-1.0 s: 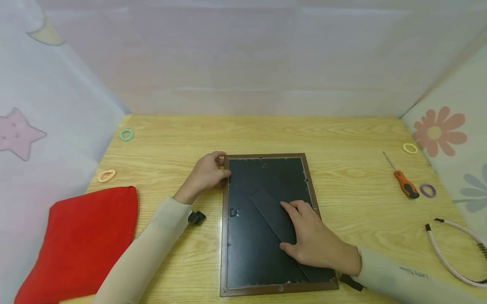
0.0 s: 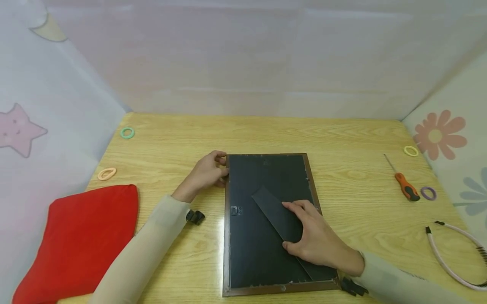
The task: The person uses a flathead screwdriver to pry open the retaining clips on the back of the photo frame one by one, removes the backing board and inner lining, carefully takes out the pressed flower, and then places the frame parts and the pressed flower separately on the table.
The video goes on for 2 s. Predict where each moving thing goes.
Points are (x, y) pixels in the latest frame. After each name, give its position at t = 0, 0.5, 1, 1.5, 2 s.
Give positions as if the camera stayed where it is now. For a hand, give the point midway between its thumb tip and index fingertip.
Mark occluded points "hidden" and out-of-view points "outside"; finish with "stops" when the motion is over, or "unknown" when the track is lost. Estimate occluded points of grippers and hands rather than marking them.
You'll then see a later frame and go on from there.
black backing board with stand: (275, 216) (279, 209) (280, 201) (289, 193) (300, 177)
right hand: (277, 222) (283, 220) (292, 217) (302, 215) (314, 211)

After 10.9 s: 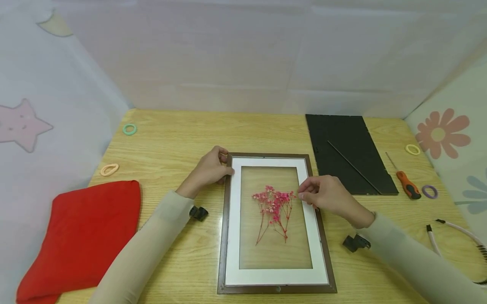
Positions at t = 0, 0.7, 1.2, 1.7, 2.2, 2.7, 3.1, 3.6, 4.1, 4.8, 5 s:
deep pink pressed flower sprig: (283, 205) (283, 206) (284, 206) (285, 204) (293, 195) (294, 198) (299, 189) (300, 194) (304, 186) (309, 171) (314, 168)
right hand: (293, 196) (284, 201) (285, 200) (288, 198) (295, 186) (294, 189) (299, 181) (298, 185) (304, 178) (311, 163) (318, 160)

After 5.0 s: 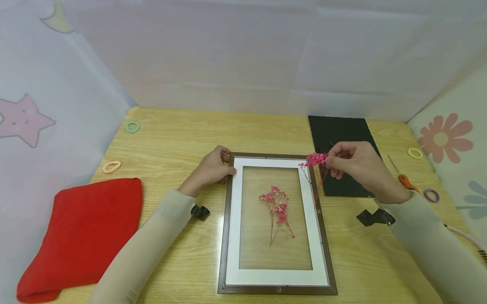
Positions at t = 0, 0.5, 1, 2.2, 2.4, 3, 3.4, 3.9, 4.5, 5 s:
deep pink pressed flower sprig: (317, 170) (332, 166) (349, 168) (349, 203) (345, 210) (341, 214) (340, 215) (340, 216) stops
right hand: (320, 162) (338, 160) (356, 162) (354, 197) (349, 201) (344, 206) (343, 208) (344, 202) (342, 184) (309, 172)

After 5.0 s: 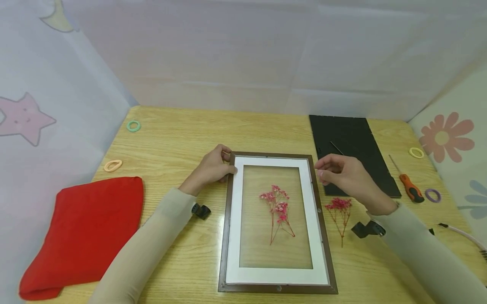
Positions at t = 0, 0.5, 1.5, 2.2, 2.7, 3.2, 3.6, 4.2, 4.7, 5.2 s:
pale pink pressed flower sprig: (273, 203) (273, 203) (273, 204) (271, 203) (270, 198) (274, 194) (277, 190) (294, 179) (303, 173) (317, 171)
right hand: (310, 171) (282, 181) (278, 196) (275, 196) (274, 192) (279, 186) (282, 183) (300, 173) (311, 167) (326, 165)

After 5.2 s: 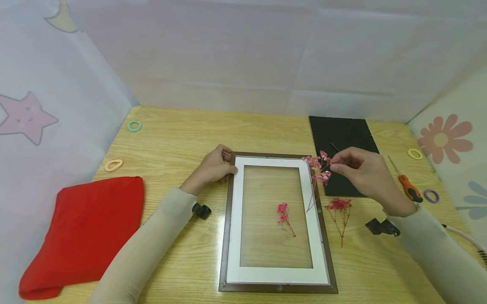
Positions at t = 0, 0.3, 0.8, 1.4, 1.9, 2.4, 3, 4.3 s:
pale pink pressed flower sprig: (317, 171) (327, 170) (346, 175) (364, 186) (367, 199) (367, 211) (362, 216) (361, 216)
right hand: (326, 165) (335, 165) (354, 171) (373, 184) (378, 196) (377, 206) (372, 211) (373, 209)

